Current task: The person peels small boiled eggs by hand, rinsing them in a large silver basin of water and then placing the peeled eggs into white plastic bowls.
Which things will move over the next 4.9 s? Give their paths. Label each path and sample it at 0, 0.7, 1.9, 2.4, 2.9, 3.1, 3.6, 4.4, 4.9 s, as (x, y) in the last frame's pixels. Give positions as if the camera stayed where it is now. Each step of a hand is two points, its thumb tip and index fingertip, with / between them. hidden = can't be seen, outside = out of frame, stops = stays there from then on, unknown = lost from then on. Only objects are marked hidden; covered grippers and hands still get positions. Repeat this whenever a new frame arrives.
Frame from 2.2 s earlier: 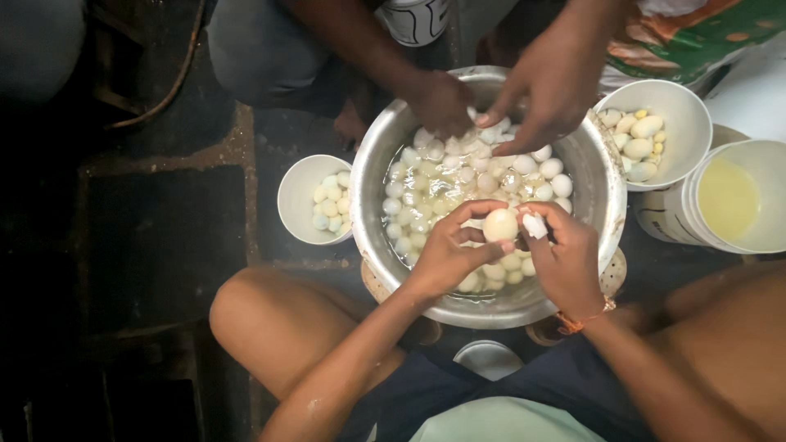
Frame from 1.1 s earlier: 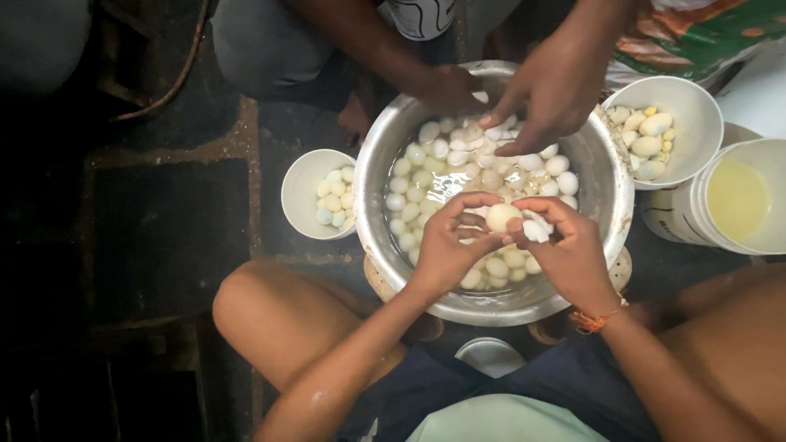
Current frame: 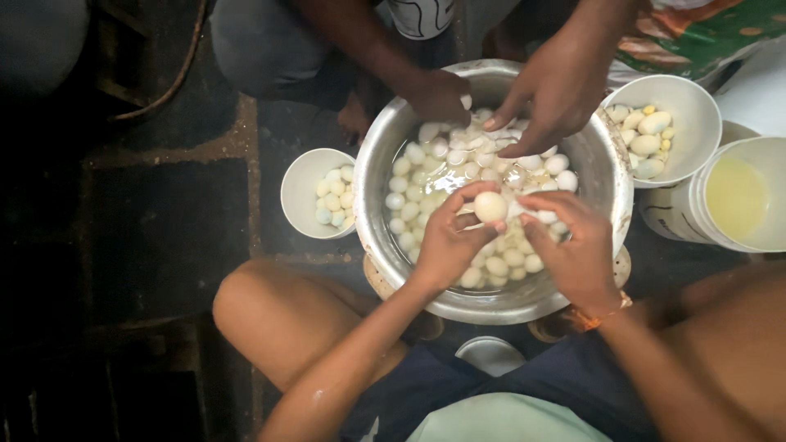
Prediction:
small boiled egg: (490, 206) (505, 231) hidden hidden hidden hidden hidden hidden hidden
small boiled egg: hidden hidden hidden hidden hidden hidden (475, 236) (489, 213) (497, 207)
left hand: (503, 228)/(495, 186) (520, 243)/(522, 208) (454, 266)/(455, 262) (440, 252)/(448, 248) (334, 196)/(338, 182) (331, 178)/(333, 174) (468, 251)/(468, 220) (494, 231)/(498, 191) (504, 233)/(502, 183)
right hand: (519, 220)/(521, 197) (515, 231)/(516, 219) (496, 263)/(501, 252) (489, 259)/(492, 248) (527, 235)/(537, 225) (504, 250)/(520, 239) (478, 251)/(478, 232) (501, 228)/(502, 200) (497, 228)/(508, 185)

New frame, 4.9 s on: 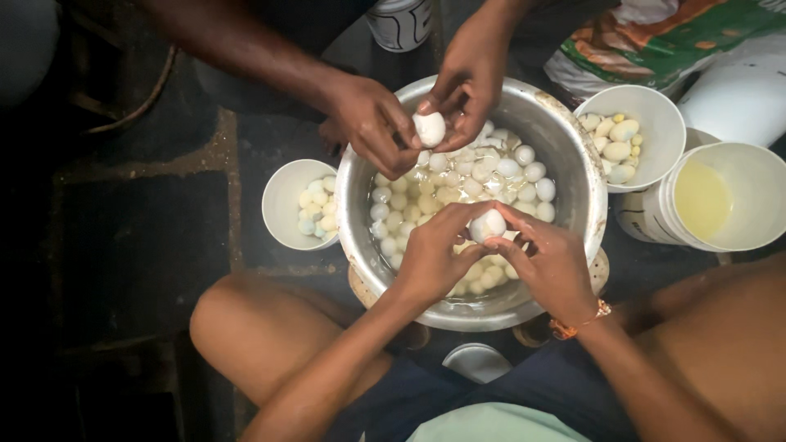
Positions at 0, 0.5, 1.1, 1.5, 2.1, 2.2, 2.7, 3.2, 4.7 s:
small boiled egg: (488, 225) (485, 223) (456, 223) (495, 220) (495, 215) (495, 213) (485, 212) (484, 232) hidden
left hand: (495, 249)/(491, 201) (490, 248)/(484, 201) (462, 253)/(458, 207) (503, 246)/(494, 198) (496, 237)/(486, 204) (494, 238)/(485, 207) (483, 228)/(490, 199) (488, 254)/(494, 192) (371, 234)/(367, 225)
right hand: (489, 245)/(497, 202) (513, 238)/(503, 207) (483, 225)/(481, 211) (511, 228)/(508, 209) (512, 221)/(516, 205) (511, 224)/(505, 203) (513, 225)/(510, 204) (497, 240)/(496, 214) (434, 287)/(439, 275)

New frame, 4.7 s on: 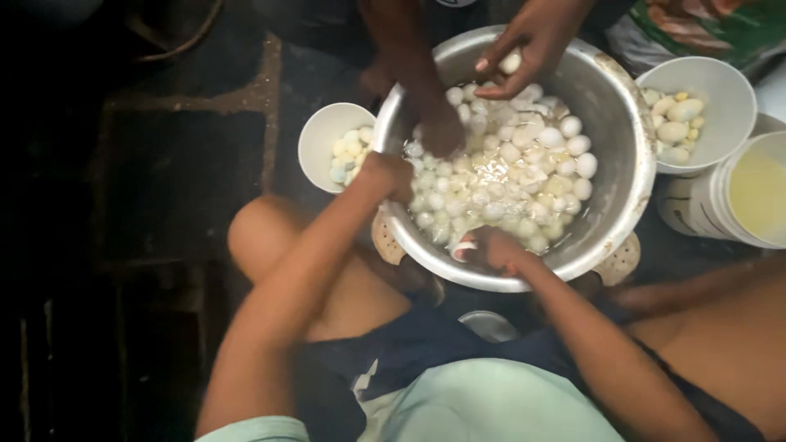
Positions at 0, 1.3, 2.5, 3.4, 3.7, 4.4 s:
left hand: (399, 196)/(395, 187) (521, 210)/(530, 162) (525, 202)/(513, 147) (522, 195)/(520, 150) (525, 207)/(521, 161) (526, 201)/(512, 167)
right hand: (456, 256)/(462, 245) (528, 194)/(518, 179) (526, 189)/(531, 162) (539, 181)/(532, 165) (538, 182)/(533, 167) (528, 183)/(524, 165)

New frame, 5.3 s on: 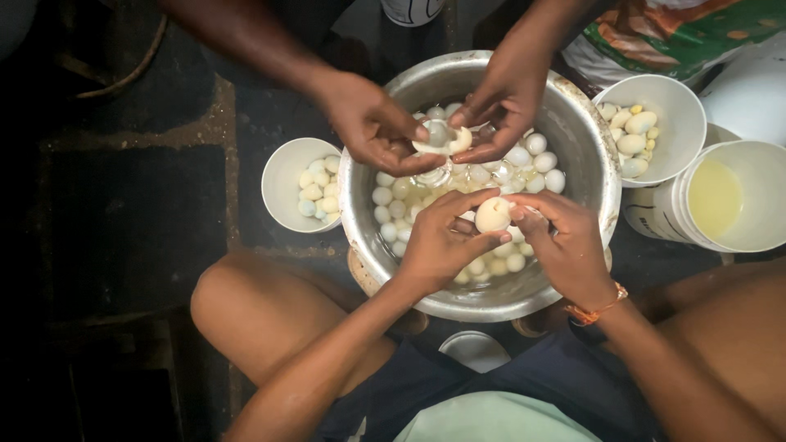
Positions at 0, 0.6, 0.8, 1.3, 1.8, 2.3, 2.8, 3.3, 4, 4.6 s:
small boiled egg: (494, 215) (486, 215) (491, 207) (490, 210) (488, 212) (468, 225) hidden hidden hidden hidden
left hand: (505, 239)/(498, 191) (500, 233)/(489, 191) (498, 232)/(490, 189) (502, 232)/(497, 189) (496, 234)/(489, 195) (499, 238)/(486, 203) (441, 258)/(443, 258) (446, 257)/(446, 245) (287, 207)/(288, 188) (442, 237)/(444, 210)
right hand: (515, 212)/(507, 200) (512, 216)/(502, 201) (513, 217)/(507, 200) (509, 226)/(505, 203) (507, 225)/(508, 197) (511, 223)/(510, 200) (503, 278)/(502, 259) (462, 291)/(457, 268) (430, 280)/(433, 271) (454, 276)/(456, 265)

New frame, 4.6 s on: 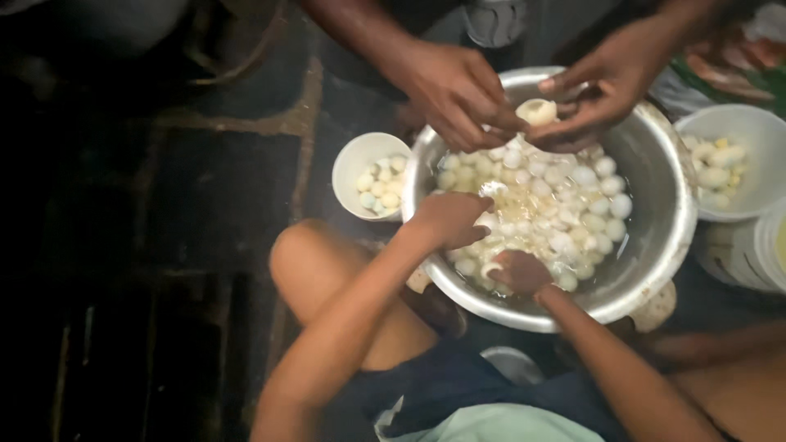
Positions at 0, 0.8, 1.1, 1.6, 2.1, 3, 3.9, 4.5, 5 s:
small boiled egg: hidden (547, 220) (538, 221) (536, 214) (537, 207) (526, 196) (535, 204) (541, 202) (533, 207)
left hand: (480, 233)/(484, 208) (543, 237)/(545, 205) (544, 243)/(549, 196) (538, 235)/(547, 187) (539, 229)/(531, 190) (534, 219)/(534, 179) (539, 231)/(530, 190) (539, 217)/(536, 189) (543, 226)/(533, 187)
right hand: (487, 281)/(489, 271) (558, 231)/(549, 212) (552, 216)/(536, 220) (537, 231)/(534, 202) (539, 224)/(543, 191) (575, 194)/(573, 193) (552, 211)/(552, 200) (574, 199)/(567, 200) (552, 216)/(548, 202)

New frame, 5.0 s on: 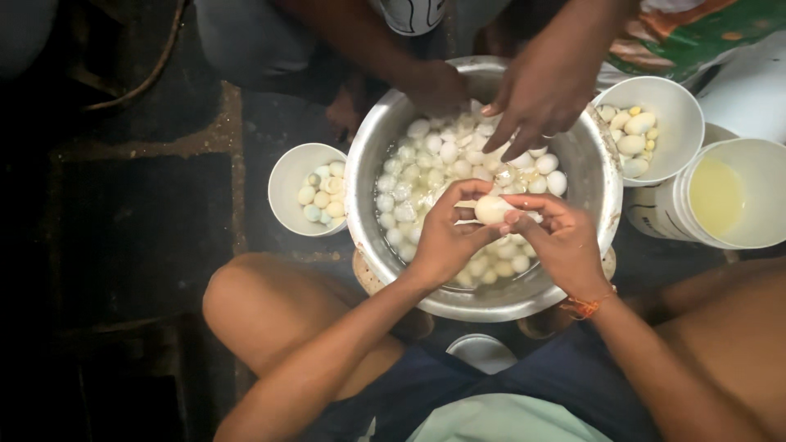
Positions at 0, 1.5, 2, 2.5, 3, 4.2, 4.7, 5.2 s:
small boiled egg: hidden hidden hidden (486, 229) (502, 214) (481, 217) (486, 218) (486, 212)
left hand: (505, 230)/(492, 190) (436, 242)/(437, 238) (410, 210)/(401, 201) (417, 229)/(437, 195) (496, 235)/(507, 191) (491, 239)/(486, 197) stops
right hand: (513, 219)/(508, 203) (451, 270)/(455, 254) (450, 283)/(455, 268) (483, 246)/(483, 216) (512, 217)/(499, 199) (491, 226)/(486, 204) (491, 231)/(493, 199) (511, 214)/(507, 203)

